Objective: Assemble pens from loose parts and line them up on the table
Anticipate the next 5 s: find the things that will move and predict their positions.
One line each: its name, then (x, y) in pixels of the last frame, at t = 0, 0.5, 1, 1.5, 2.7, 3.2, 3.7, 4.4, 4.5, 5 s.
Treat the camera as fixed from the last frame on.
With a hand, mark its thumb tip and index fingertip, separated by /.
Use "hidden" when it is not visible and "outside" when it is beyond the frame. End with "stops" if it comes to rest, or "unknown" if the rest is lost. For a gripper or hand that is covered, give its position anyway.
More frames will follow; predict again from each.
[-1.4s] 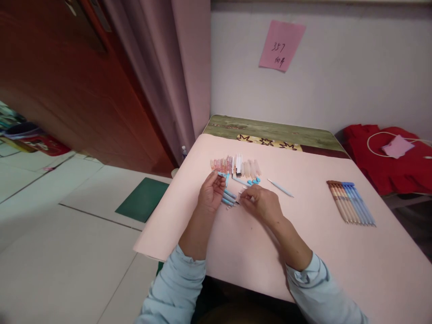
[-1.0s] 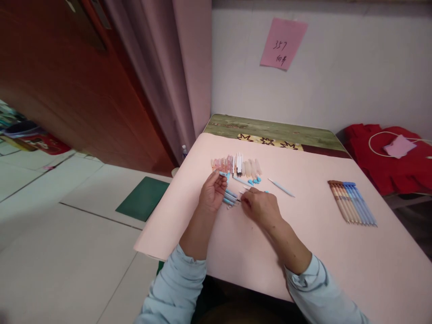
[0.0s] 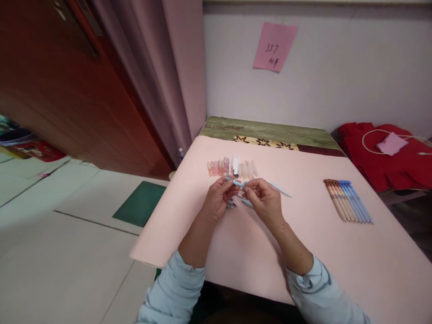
short blue pen top section: (229, 180) (230, 180) (230, 182) (211, 173) (231, 181) (229, 180) (228, 180) (224, 177) (222, 176) (217, 176)
left hand: (233, 180)/(233, 178) (233, 179)/(232, 180) (235, 181)/(235, 182) (206, 172)/(208, 174) (229, 179)/(228, 178) (233, 180)/(231, 180) (235, 181)/(232, 180) (218, 176)/(221, 176) (218, 176)/(220, 176) (215, 175)/(218, 173)
right hand: (246, 188)/(247, 188) (247, 189)/(247, 190) (243, 189)/(247, 190) (238, 201)/(236, 202) (245, 187)/(247, 185) (244, 189)/(248, 186) (244, 191)/(245, 187) (249, 184)/(249, 188) (247, 186)/(248, 189) (279, 180)/(279, 184)

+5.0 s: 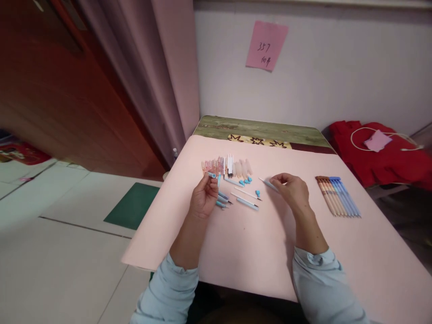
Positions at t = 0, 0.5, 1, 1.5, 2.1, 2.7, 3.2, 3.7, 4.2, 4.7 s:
short blue pen top section: (212, 176) (211, 173) (209, 173) (213, 174) (222, 178) (217, 177) (218, 177) (218, 174) stops
light blue pen barrel with refill: (271, 185) (271, 185) (271, 185) (271, 186) (236, 184) (234, 184) (232, 185) (226, 186) (228, 189) (227, 190)
left hand: (210, 175)/(212, 172) (206, 173)/(209, 172) (205, 173)/(208, 173) (207, 173)/(211, 173) (217, 174)/(220, 177) (222, 174)/(222, 178) (226, 177)/(223, 178) (226, 176)/(227, 178) (223, 174)/(224, 176) (223, 175)/(224, 180)
right hand: (273, 179)/(274, 182) (281, 182)/(280, 185) (291, 179)/(289, 181) (274, 187)/(278, 188) (250, 186)/(249, 185) (247, 188)/(246, 185) (243, 187)/(244, 185) (240, 187)/(241, 198) (235, 192)/(239, 189) (232, 192)/(238, 190)

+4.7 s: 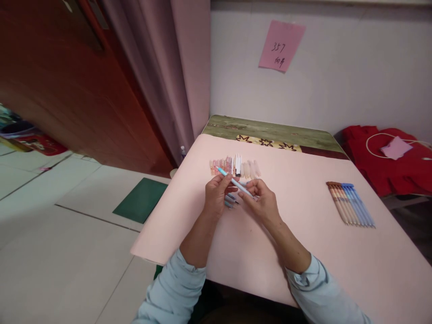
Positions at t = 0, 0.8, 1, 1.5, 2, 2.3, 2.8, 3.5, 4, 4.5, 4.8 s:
short blue pen top section: (223, 173) (226, 171) (227, 172) (230, 172) (229, 171) (232, 173) (232, 168) (256, 185) (260, 184) (259, 186) (256, 181)
light blue pen barrel with refill: (243, 189) (241, 187) (240, 188) (240, 188) (240, 187) (240, 189) (234, 194) (241, 206) (242, 208) (241, 209) (244, 207)
small blue pen topper: (266, 194) (266, 194) (266, 194) (266, 194) (266, 194) (266, 194) (266, 194) (270, 176) (267, 176) (265, 178) (261, 172)
left hand: (232, 175)/(232, 180) (237, 178)/(238, 180) (238, 180)/(240, 181) (240, 180)/(241, 182) (239, 180)/(240, 182) (241, 181)/(243, 183) (233, 175)/(234, 178) (251, 191)/(251, 196) (255, 194)/(253, 198) (255, 195)/(253, 199) (253, 192)/(252, 196)
right hand: (240, 192)/(245, 190) (241, 192)/(245, 193) (245, 190)/(243, 201) (241, 192)/(241, 200) (241, 193)/(241, 197) (240, 194)/(241, 199) (274, 179)/(274, 181) (272, 175)/(269, 172) (270, 174)/(266, 172) (267, 178)/(264, 175) (265, 178)/(261, 173)

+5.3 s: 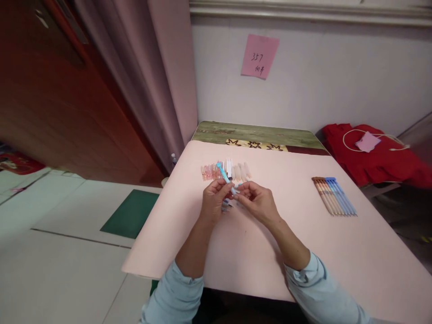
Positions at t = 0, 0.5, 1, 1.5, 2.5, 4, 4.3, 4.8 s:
short blue pen top section: (223, 175) (263, 173) (315, 180) (314, 182) (316, 186) stops
light blue pen barrel with refill: (233, 191) (271, 190) (323, 195) (321, 195) (325, 205) stops
small blue pen topper: (219, 166) (262, 164) (314, 173) (312, 176) stops
left hand: (232, 184)/(230, 186) (233, 183)/(232, 181) (230, 182)/(228, 181) (230, 183)/(229, 182) (202, 177)/(202, 179) (232, 186)/(236, 186) (235, 187)/(239, 188) (205, 179)/(211, 176)
right hand: (235, 196)/(238, 192) (274, 198)/(273, 199) (327, 201)/(327, 201) (325, 201)/(325, 201) (260, 187)/(258, 191) (258, 183)/(256, 185) (258, 183)/(256, 186) (254, 189)/(246, 187)

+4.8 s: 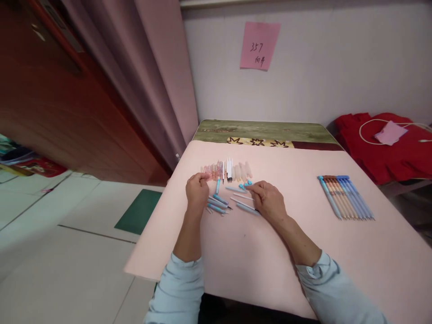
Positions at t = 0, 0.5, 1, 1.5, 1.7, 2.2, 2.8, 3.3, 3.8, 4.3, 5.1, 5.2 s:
short blue pen top section: (218, 186) (219, 183) (220, 179) (210, 173) (213, 175) (222, 182) (213, 184) (222, 186) (216, 178) (208, 174) stops
left hand: (203, 181)/(209, 178) (220, 187)/(216, 191) (222, 183)/(217, 188) (212, 174)/(210, 172) (215, 175)/(214, 172) (224, 183)/(223, 177) (213, 177)/(210, 176) (223, 181)/(222, 177) (216, 177)/(214, 173) (207, 171)/(206, 169) (206, 171)/(205, 171) (206, 173)/(204, 172)
right hand: (254, 190)/(246, 188) (258, 188)/(254, 187) (260, 187)/(255, 186) (259, 191)/(257, 195) (262, 187)/(260, 192) (258, 189)/(258, 193) (259, 189)/(258, 193) (259, 189)/(258, 193) (262, 187)/(260, 187) (258, 191)/(256, 193) (251, 199)/(252, 201) (252, 201)/(253, 201)

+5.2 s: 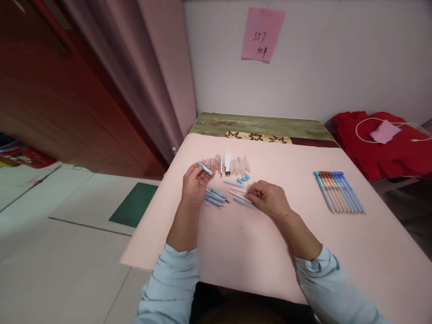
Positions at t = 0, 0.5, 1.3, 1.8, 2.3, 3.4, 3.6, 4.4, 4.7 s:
short blue pen top section: (205, 168) (205, 171) (227, 181) (199, 171) (202, 171) (207, 172) (209, 172) (217, 174) (206, 175)
white ink refill: (241, 191) (241, 189) (240, 179) (207, 167) (211, 168) (213, 169) (214, 168) (237, 167) (245, 177)
light blue pen barrel: (234, 184) (234, 184) (234, 184) (234, 184) (235, 182) (241, 180) (240, 180) (246, 178) (257, 182)
left hand: (204, 166)/(202, 165) (204, 167)/(203, 168) (242, 182)/(239, 182) (209, 165)/(205, 171) (213, 166)/(209, 173) (217, 167)/(214, 173) (219, 168)/(216, 174) (229, 171)/(228, 170) (210, 167)/(211, 166)
right hand: (249, 194)/(250, 195) (252, 192)/(250, 190) (251, 186)/(250, 189) (238, 188)/(235, 181) (247, 184)/(244, 183) (252, 184)/(249, 183) (250, 184)/(248, 183) (249, 183)/(248, 182) (261, 184)/(260, 184)

